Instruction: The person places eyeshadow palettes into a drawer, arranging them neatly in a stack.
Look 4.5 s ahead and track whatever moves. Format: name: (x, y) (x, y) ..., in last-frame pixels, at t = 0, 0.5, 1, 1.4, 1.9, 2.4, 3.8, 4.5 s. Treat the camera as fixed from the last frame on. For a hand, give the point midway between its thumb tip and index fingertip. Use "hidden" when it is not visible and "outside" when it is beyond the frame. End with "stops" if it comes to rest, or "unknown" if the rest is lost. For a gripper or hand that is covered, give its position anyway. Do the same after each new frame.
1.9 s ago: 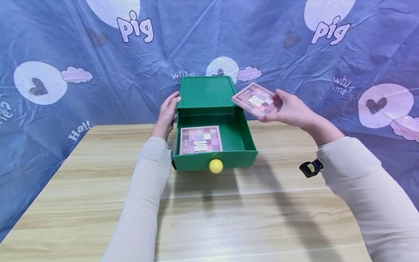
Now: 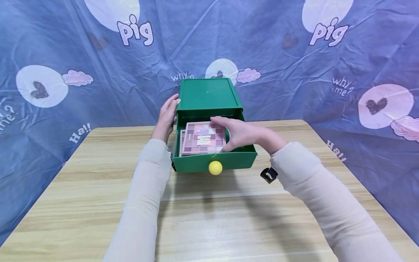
green drawer with yellow knob: (214, 146) (214, 146) (214, 146) (214, 146) (214, 146) (214, 146) (215, 145) (213, 129)
right hand: (219, 135) (215, 138) (214, 136) (216, 130) (228, 140) (237, 170) (215, 172) (213, 151)

